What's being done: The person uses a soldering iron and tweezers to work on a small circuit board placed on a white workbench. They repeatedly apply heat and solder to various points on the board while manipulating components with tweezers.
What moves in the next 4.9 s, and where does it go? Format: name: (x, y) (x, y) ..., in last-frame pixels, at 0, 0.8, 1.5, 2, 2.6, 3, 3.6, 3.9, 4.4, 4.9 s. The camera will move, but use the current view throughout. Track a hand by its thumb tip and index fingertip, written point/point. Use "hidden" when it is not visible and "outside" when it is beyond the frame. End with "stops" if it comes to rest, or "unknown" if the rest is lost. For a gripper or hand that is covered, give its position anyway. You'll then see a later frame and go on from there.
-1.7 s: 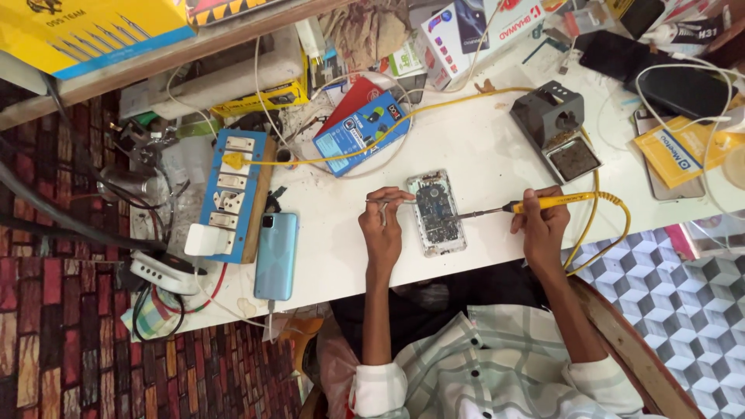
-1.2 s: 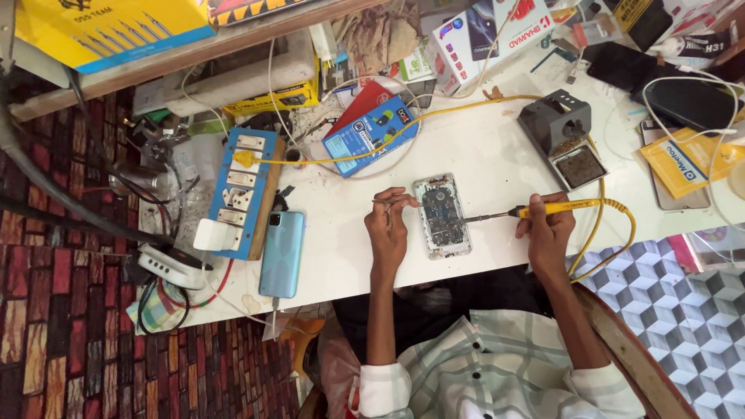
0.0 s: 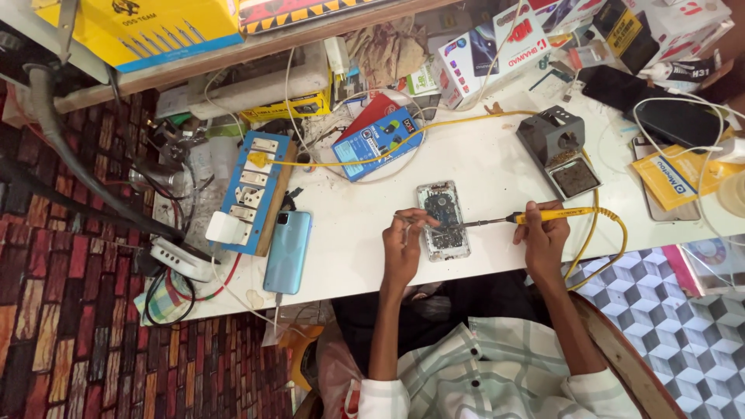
yellow soldering iron: (541, 215) (539, 217) (550, 219) (553, 221) (555, 222) (552, 221) stops
left hand: (421, 218)/(426, 214) (415, 221)/(423, 223) stops
right hand: (531, 203)/(533, 213) (531, 206)/(531, 215) (546, 204)/(543, 216) (548, 207)/(547, 218) (551, 208)/(552, 220) (547, 209)/(548, 219) stops

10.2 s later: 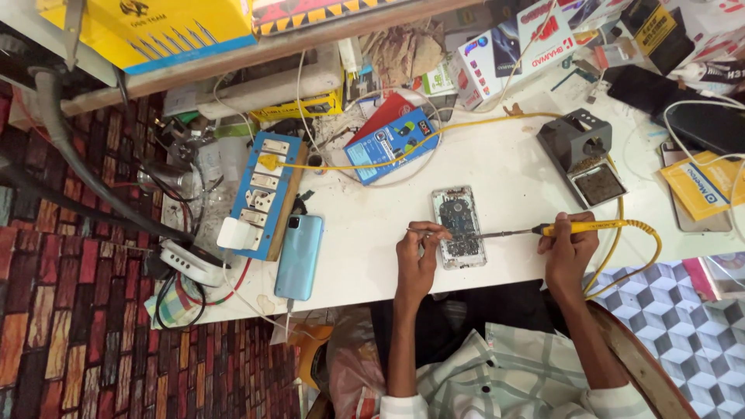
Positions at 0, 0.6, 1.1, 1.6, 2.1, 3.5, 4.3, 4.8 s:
right hand: (563, 213)/(561, 224) (576, 214)/(577, 225) (571, 214)/(573, 225) (578, 217)/(579, 227) (575, 217)/(575, 228) (574, 219)/(574, 229) (569, 219)/(571, 228) (562, 218)/(562, 226)

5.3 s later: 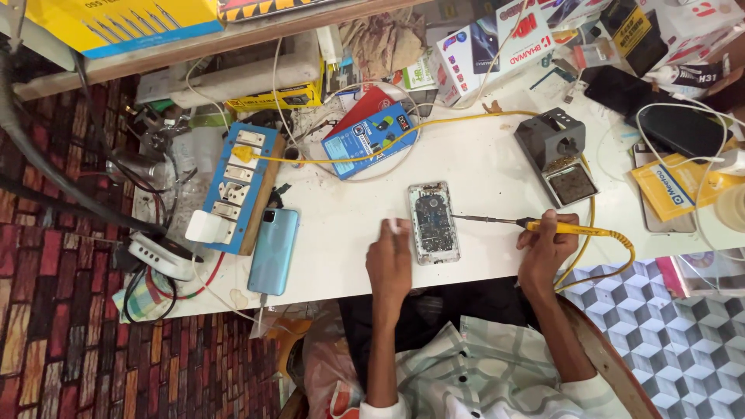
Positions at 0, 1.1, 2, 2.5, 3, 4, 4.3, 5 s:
yellow soldering iron: (553, 227) (556, 229) (546, 225) (547, 225) (542, 221) stops
metal tweezers: (393, 226) hidden (394, 212) (403, 208) stops
opened phone with exposed circuit board: (434, 222) (450, 218) stops
left hand: (403, 231)/(392, 225) (441, 262)/(414, 216) (380, 193)/(399, 187) (388, 196)/(402, 187) (387, 192)/(404, 185) (392, 190)/(408, 185) (392, 193)/(405, 185) (418, 206)/(416, 201)
right hand: (552, 211)/(547, 222) (558, 213)/(555, 221) (542, 210)/(540, 220) (546, 208)/(543, 218) (539, 206)/(536, 215) (533, 205)/(528, 214) (541, 206)/(534, 213) (541, 203)/(536, 215)

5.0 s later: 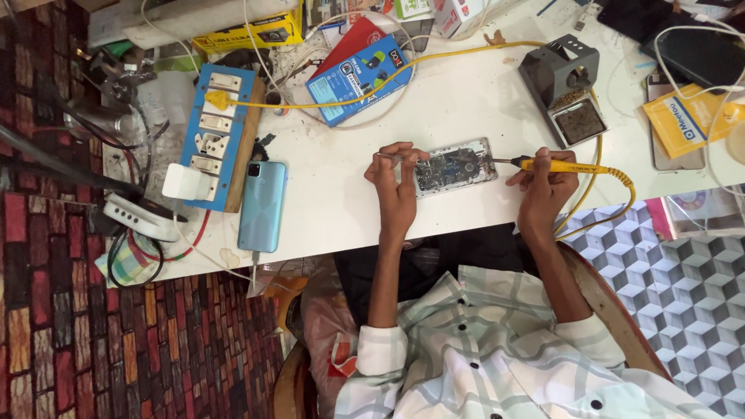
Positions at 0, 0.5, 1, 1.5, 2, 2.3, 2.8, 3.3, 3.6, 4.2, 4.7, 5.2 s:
yellow soldering iron: (547, 165) (546, 166) (551, 161) (551, 150) (556, 155) (550, 154) stops
right hand: (546, 147)/(540, 160) (543, 148)/(537, 161) (550, 144)/(543, 156) (543, 141)/(536, 141) (551, 140)/(543, 152) (544, 139)/(534, 152) stops

